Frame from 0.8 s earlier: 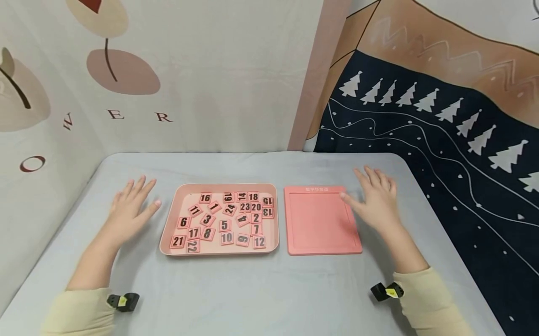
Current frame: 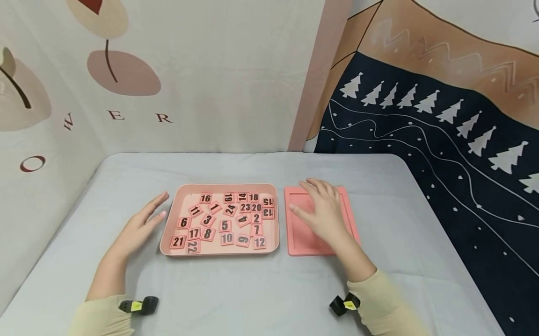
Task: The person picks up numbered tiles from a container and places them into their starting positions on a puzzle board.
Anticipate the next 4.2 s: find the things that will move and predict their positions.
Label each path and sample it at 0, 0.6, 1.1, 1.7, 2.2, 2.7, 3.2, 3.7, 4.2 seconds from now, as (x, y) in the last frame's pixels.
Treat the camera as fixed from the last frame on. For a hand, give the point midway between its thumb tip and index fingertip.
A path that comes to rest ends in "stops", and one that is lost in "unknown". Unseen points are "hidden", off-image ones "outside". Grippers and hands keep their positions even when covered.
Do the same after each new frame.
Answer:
left hand: (157, 203) (160, 214) (160, 217) stops
right hand: (287, 194) (253, 202) (223, 205) (207, 205) (208, 211) stops

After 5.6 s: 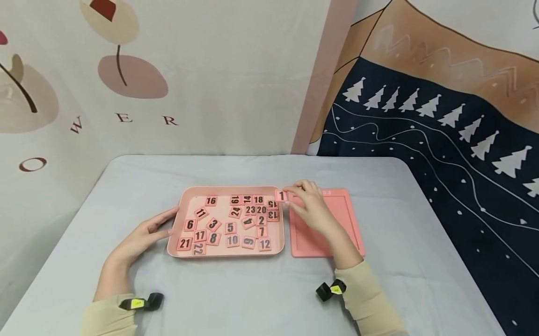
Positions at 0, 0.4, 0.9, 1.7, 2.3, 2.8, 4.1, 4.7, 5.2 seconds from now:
pink number 1 tile: (281, 196) (300, 192) (300, 199) stops
pink number 2 tile: (262, 220) (262, 220) (262, 220) (262, 220) (262, 220) (261, 221) (275, 206) (310, 199) (309, 200)
right hand: (277, 196) (295, 192) (295, 198) (288, 198) (259, 221) (257, 223) (272, 208) (307, 200) (307, 201)

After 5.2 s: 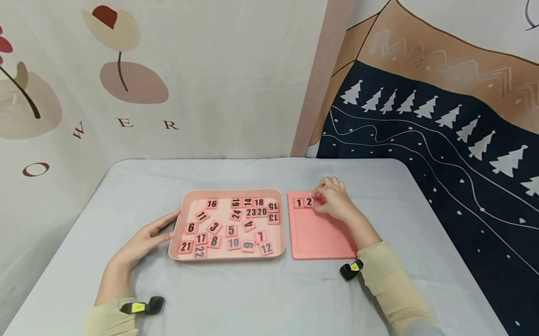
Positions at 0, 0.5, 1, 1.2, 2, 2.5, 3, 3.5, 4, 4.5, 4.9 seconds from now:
pink number 3 tile: (215, 228) (215, 228) (215, 228) (215, 228) (215, 228) (215, 228) (214, 227) (214, 225) (223, 221) (253, 212) (282, 210)
right hand: (307, 202) (305, 202) (301, 199) (293, 193) (221, 219) (207, 227) (209, 229) (211, 228) (220, 222) (251, 214) (280, 212)

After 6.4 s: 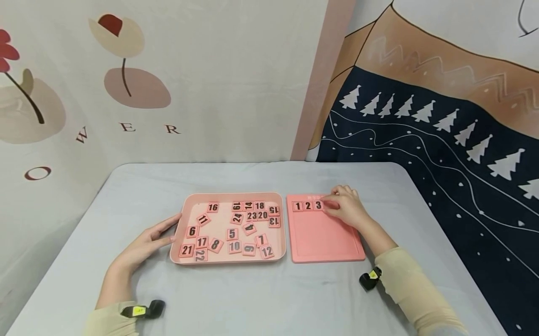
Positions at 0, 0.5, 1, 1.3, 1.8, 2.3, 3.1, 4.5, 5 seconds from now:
pink number 4 tile: (250, 229) (250, 229) (250, 229) (250, 229) (250, 229) (248, 229) (261, 219) (329, 205) (329, 205)
right hand: (316, 206) (310, 202) (268, 209) (249, 220) (240, 229) (239, 231) (252, 223) (321, 205) (322, 206)

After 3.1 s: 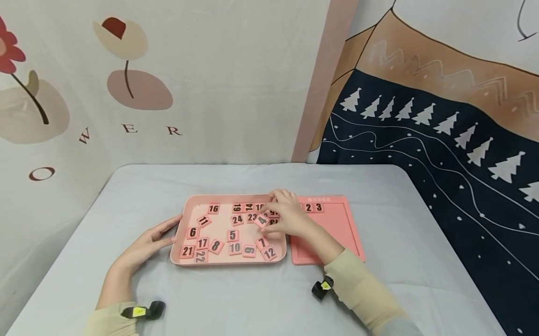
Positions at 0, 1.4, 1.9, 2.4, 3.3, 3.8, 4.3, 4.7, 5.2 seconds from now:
pink number 4 tile: (262, 220) (330, 207) stops
pink number 5 tile: (232, 235) (232, 235) (232, 235) (232, 235) (232, 235) (232, 235) (232, 236) (231, 236) (248, 225)
right hand: (252, 224) (322, 207) (323, 208) (321, 206) (250, 220) (231, 234) (228, 236) (226, 236) (243, 225)

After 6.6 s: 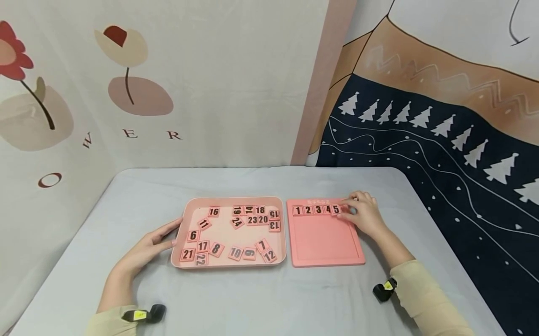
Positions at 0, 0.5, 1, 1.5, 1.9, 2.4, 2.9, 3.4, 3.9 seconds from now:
right hand: (331, 211) (336, 209) (334, 208) (293, 202) (250, 208) (210, 221) (186, 228) (183, 234) (183, 238)

